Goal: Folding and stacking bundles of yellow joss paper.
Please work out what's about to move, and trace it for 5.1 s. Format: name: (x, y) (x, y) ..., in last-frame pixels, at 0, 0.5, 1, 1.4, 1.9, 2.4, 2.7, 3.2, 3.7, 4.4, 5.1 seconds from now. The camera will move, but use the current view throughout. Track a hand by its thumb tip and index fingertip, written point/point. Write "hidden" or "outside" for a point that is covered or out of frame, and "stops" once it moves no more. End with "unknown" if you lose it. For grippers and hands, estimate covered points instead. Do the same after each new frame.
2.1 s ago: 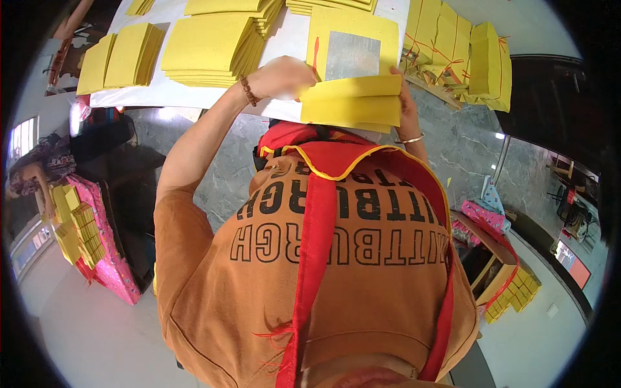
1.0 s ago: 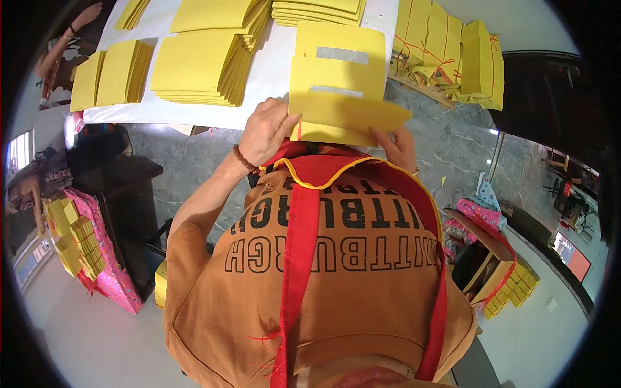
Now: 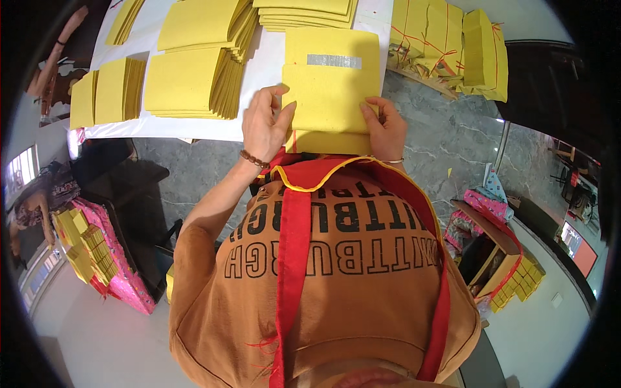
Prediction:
yellow joss paper bundle: (330, 100) (327, 99) (325, 97) (330, 103) (327, 2) outside outside hidden hidden hidden hidden
left hand: (289, 106)/(282, 91) (345, 119)/(351, 88) (319, 109)/(316, 72) (328, 133)/(334, 91) (306, 26)/(335, 3) (289, 18)/outside (293, 23)/outside (286, 89)/(300, 74) (299, 135)/(302, 124) (298, 114)/(298, 118) (297, 118)/(300, 120)
right hand: (364, 107)/(368, 102) (363, 109)/(370, 99) (313, 128)/(315, 100) (365, 101)/(376, 65) (405, 92)/(402, 76) (373, 99)/(371, 88) (362, 112)/(363, 98) (348, 115)/(350, 103) (369, 106)/(356, 103) (371, 116)/(357, 105) (357, 119)/(354, 104)

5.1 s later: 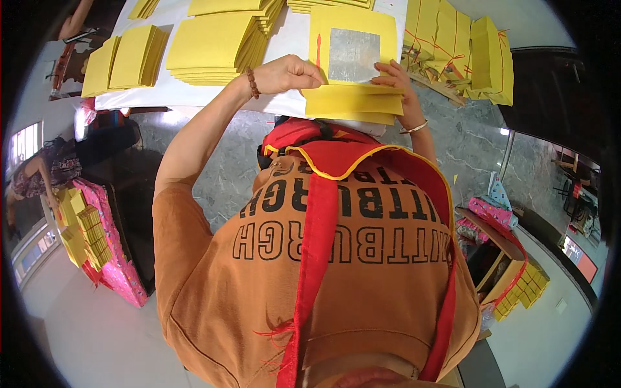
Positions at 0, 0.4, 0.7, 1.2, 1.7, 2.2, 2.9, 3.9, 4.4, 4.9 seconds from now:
yellow joss paper bundle: (353, 60) (354, 54) (354, 54) (354, 53) (356, 47) (354, 66) (354, 72) stops
left hand: (320, 85)/(322, 90) (318, 98)/(350, 95) (307, 120)/(347, 93) (313, 103)/(323, 94) (318, 84)/(315, 57) (306, 95)/(321, 80) (312, 72)/(301, 84) (364, 85)/(366, 58) (353, 75)/(349, 49) (342, 100)/(343, 59)
right hand: (375, 97)/(373, 82) (379, 93)/(377, 76) (378, 91)/(377, 75) (379, 94)/(378, 74) (380, 87)/(378, 70) (388, 106)/(384, 93) (385, 84)/(398, 67) (382, 80)/(391, 67) (329, 96)/(338, 64) (334, 102)/(335, 68)

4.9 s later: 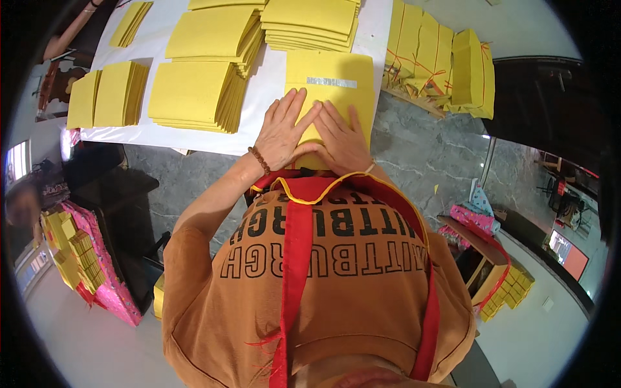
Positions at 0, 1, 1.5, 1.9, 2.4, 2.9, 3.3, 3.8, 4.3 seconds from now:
yellow joss paper bundle: (328, 116) (324, 9) (316, 17) hidden hidden hidden hidden hidden hidden
yellow joss paper bundle: hidden (330, 108) (330, 108) (330, 108) (330, 110) (331, 108) (332, 103) (329, 125) (333, 119)
left hand: (319, 146)/(320, 104) (306, 14)/(326, 0) (287, 34)/(326, 14) (294, 64)/(315, 39) (292, 163)/(296, 149) (289, 147)/(287, 143) (286, 142)/(289, 136) (278, 145)/(299, 134) (292, 125)/(283, 132)
right hand: (311, 146)/(312, 113) (395, 124)/(382, 114) (364, 135)/(368, 121) (349, 139)/(352, 126) (357, 132)/(352, 124) (374, 126)/(354, 123) (356, 136)/(354, 127) (357, 151)/(355, 140) (356, 140)/(355, 128)

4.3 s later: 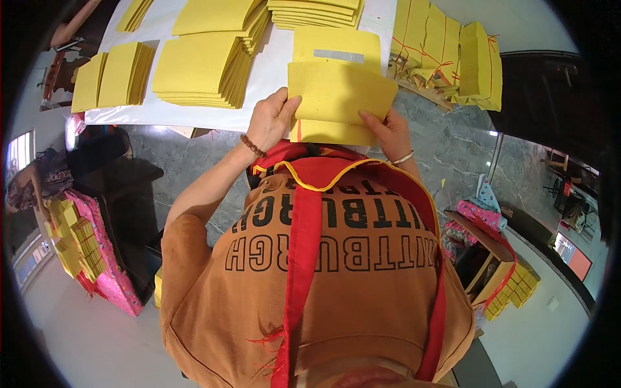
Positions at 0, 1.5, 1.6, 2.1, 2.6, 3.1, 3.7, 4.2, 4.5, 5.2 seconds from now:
yellow joss paper bundle: (341, 93) (336, 90) (338, 88) (337, 90) (334, 90) (349, 40) outside (321, 0) outside outside
left hand: (298, 99)/(289, 107) (350, 112)/(356, 83) (351, 113)/(355, 83) (319, 93)/(320, 62) (328, 124)/(336, 83) (319, 49)/(348, 28) (299, 6)/outside (294, 21)/(325, 0) (291, 10)/outside (311, 98)/(288, 72)
right hand: (363, 116)/(363, 106) (360, 108)/(375, 87) (352, 104)/(364, 78) (318, 114)/(322, 85) (341, 105)/(356, 73) (418, 92)/(409, 81) (385, 102)/(380, 93) (379, 99)/(377, 90) (380, 104)/(381, 92) (357, 104)/(373, 77)

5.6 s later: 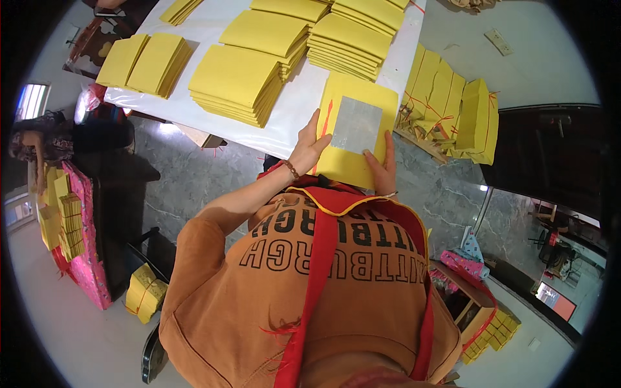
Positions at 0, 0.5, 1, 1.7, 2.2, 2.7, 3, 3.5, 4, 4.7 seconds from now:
left hand: (330, 137)/(315, 110) (319, 148)/(325, 128) (314, 175)/(325, 162) (317, 146)/(315, 148) (318, 144)/(320, 148) (318, 155)/(332, 127) (307, 139)/(328, 133) (319, 131)/(312, 133) (318, 125)/(312, 130) (362, 156)/(371, 125)
right hand: (366, 153)/(384, 131) (373, 158)/(379, 141) (360, 158)/(362, 146) (394, 150)/(366, 151) (391, 153)/(367, 151) (368, 160)/(367, 149) (373, 161)/(370, 151) (370, 147)/(372, 138) (372, 142)/(383, 127) (368, 146)/(380, 130)

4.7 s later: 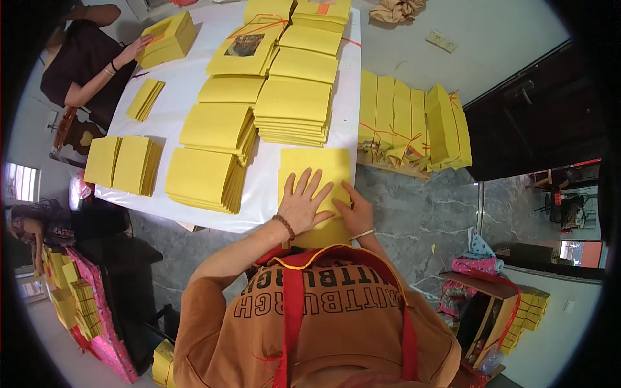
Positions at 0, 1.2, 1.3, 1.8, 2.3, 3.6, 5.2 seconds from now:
stack of folded yellow joss paper: (293, 111) (293, 111) (293, 111) (293, 111) (297, 106) (322, 109) (333, 116)
left hand: (331, 213)/(331, 183) (319, 213)/(320, 181) (319, 213)/(320, 181) (320, 214)/(318, 183) (290, 117)/(287, 105) (302, 119)/(279, 88) (319, 120)/(300, 95)
right hand: (336, 201)/(344, 183) (318, 209)/(327, 177) (319, 209)/(329, 176) (326, 205)/(332, 179) (332, 106)/(336, 117) (346, 123)/(349, 91) (347, 129)/(349, 112)

